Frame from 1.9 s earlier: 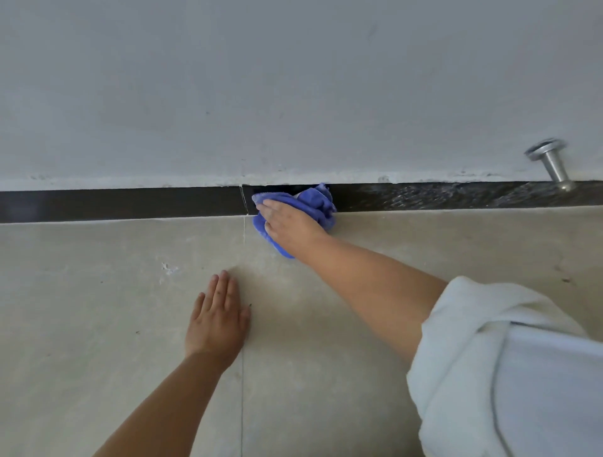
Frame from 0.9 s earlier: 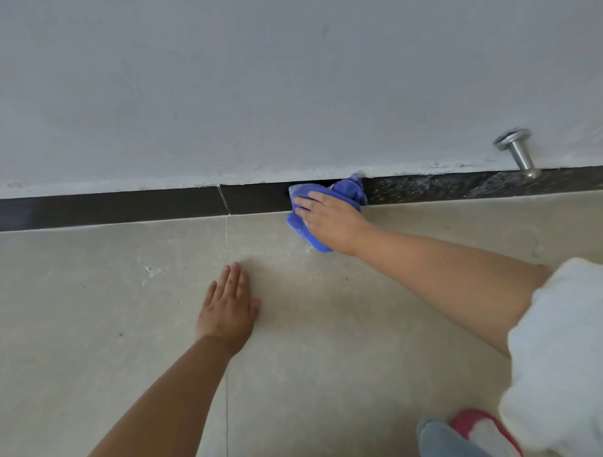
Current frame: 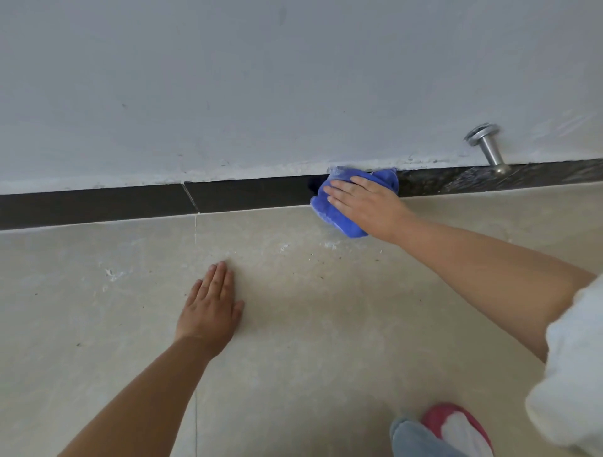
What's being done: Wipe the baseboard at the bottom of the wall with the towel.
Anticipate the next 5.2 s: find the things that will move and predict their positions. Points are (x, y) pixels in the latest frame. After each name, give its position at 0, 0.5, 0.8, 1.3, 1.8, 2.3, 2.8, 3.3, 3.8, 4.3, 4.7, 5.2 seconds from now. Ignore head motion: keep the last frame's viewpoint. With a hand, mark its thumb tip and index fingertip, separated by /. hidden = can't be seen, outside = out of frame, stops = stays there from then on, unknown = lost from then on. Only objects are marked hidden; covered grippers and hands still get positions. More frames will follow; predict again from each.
blue towel: (352, 197) (381, 212) (338, 205) (440, 210) (367, 200) (440, 219) (425, 216) (436, 220) (406, 211) (394, 197) (437, 191) (429, 202)
left hand: (241, 289)/(226, 256) (258, 287)/(240, 250) (256, 292)/(236, 292) (252, 288)/(232, 281) (252, 288)/(231, 275) (277, 282)/(262, 263) (333, 310)/(324, 286) (340, 306)/(341, 270) (359, 282)/(351, 255) (378, 270)/(368, 251) (390, 264)/(371, 262) (388, 263)/(365, 259)
right hand: (361, 234)/(343, 211) (374, 225)/(355, 204) (327, 211)/(307, 191) (430, 218)/(412, 200) (391, 246)/(376, 228) (435, 234)/(411, 207) (421, 229)/(399, 201) (472, 250)/(432, 227) (441, 254)/(413, 230) (408, 213)/(404, 210) (435, 213)/(410, 193) (450, 221)/(430, 205)

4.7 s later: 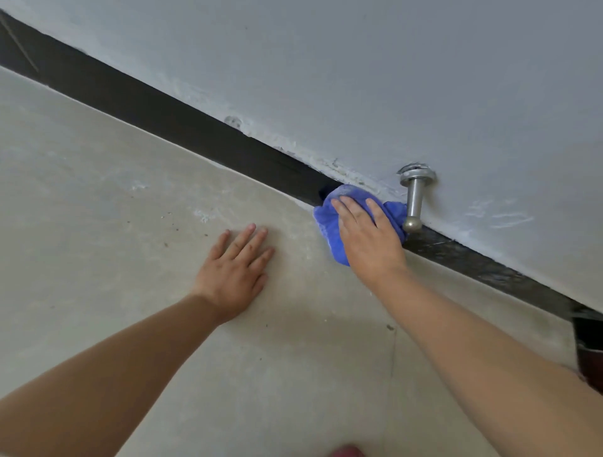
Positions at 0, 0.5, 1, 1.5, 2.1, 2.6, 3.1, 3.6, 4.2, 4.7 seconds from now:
blue towel: (356, 221) (340, 227) (310, 203) (373, 235) (365, 228) (427, 260) (395, 231) (431, 265) (430, 258) (426, 267)
left hand: (261, 272)/(251, 262) (260, 270)/(246, 256) (244, 284)/(222, 264) (249, 282)/(218, 261) (317, 290)/(279, 276) (328, 303)/(291, 261) (318, 306)/(276, 296) (343, 325)/(309, 253) (317, 296)/(277, 281) (330, 289)/(295, 267)
right hand: (342, 243)/(329, 209) (348, 258)/(341, 232) (284, 213)/(264, 179) (349, 236)/(339, 205) (356, 276)/(354, 251) (417, 273)/(412, 246) (392, 250)/(382, 255) (439, 289)/(425, 275) (413, 260)/(399, 235) (426, 272)/(419, 273)

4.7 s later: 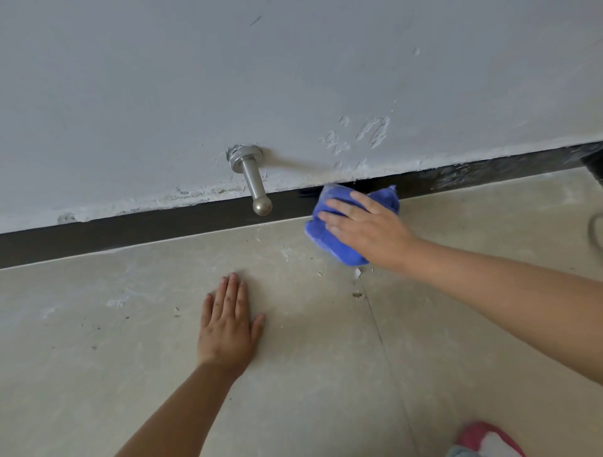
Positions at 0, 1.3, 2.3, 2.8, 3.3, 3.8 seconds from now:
blue towel: (349, 220) (358, 217) (415, 196) (488, 207) (383, 199) (543, 185)
left hand: (260, 298)/(234, 292) (306, 312)/(282, 310) (406, 276)/(348, 259) (395, 255)/(358, 232) (363, 267)/(329, 245) (414, 243)/(390, 214)
right hand: (346, 227)/(352, 228) (364, 246)/(346, 221) (426, 207)/(407, 212) (494, 203)/(465, 210) (370, 226)/(345, 206) (521, 203)/(493, 184)

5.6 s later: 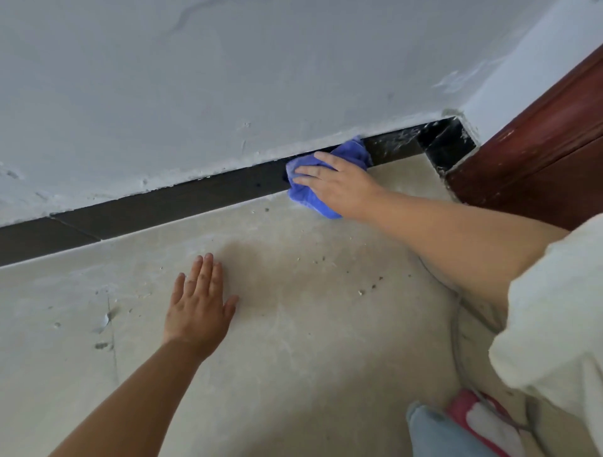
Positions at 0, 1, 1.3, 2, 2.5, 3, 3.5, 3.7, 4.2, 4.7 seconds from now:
blue towel: (326, 177) (413, 160) (441, 157) (437, 170) (403, 171) (437, 167) (459, 148) (454, 153) (447, 193) (411, 198)
left hand: (249, 287)/(218, 251) (256, 298)/(235, 287) (261, 284)/(235, 248) (263, 291)/(235, 249) (259, 294)/(232, 281) (264, 278)/(232, 268) (261, 279)/(231, 263) (262, 278)/(232, 265) (262, 276)/(234, 272) (253, 297)/(229, 247)
right hand: (326, 198)/(326, 205) (405, 165)/(385, 153) (440, 166)/(424, 145) (426, 175)/(425, 161) (390, 175)/(382, 158) (426, 180)/(433, 178) (448, 171)/(458, 178) (438, 172)/(447, 171) (423, 187)/(430, 181) (400, 204)/(394, 188)

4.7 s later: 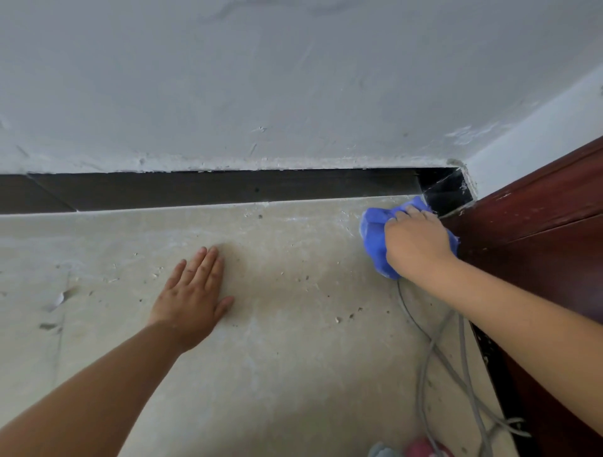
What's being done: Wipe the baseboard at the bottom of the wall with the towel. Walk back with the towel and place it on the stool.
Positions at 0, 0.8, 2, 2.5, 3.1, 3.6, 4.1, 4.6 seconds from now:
blue towel: (405, 236) (282, 420) hidden hidden hidden hidden hidden hidden
left hand: (230, 305)/(215, 247) outside/(139, 371) unknown
right hand: (394, 240)/(391, 222) outside unknown

